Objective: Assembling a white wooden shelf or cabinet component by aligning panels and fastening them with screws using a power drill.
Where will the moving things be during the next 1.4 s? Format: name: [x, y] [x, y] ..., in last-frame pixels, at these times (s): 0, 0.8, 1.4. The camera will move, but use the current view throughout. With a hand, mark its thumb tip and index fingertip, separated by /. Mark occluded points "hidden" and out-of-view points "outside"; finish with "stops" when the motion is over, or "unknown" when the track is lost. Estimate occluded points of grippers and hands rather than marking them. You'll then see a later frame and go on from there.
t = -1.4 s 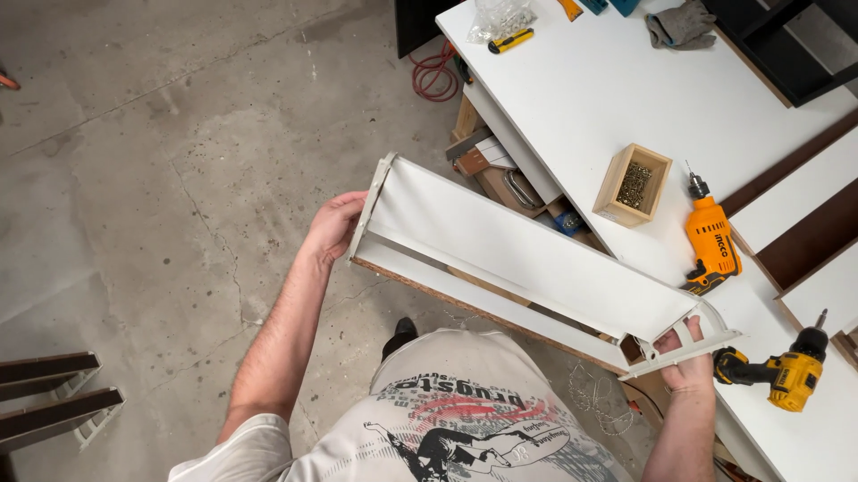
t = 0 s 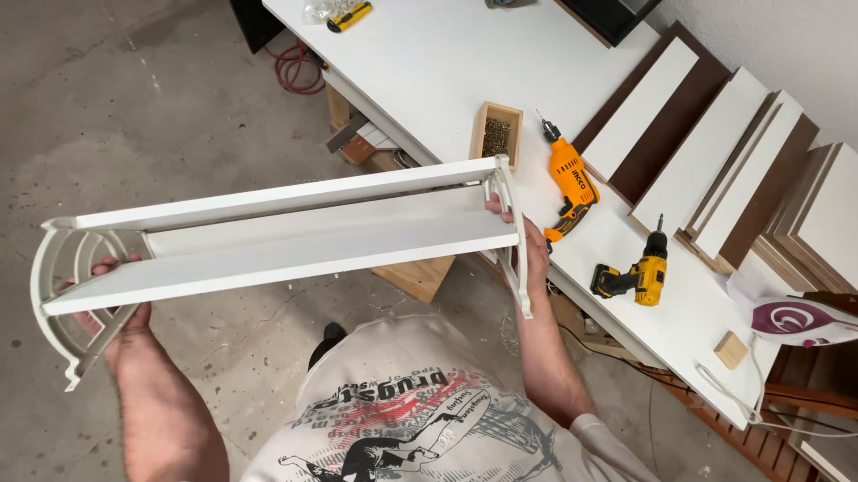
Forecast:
white shelf assembly with curved plastic ends: [295, 244] [272, 282] [387, 239]
left hand: [63, 283]/[92, 274] [13, 342]/[56, 319] [140, 301]/[144, 318]
right hand: [524, 229]/[501, 220] [527, 254]/[523, 253] [570, 214]/[566, 209]

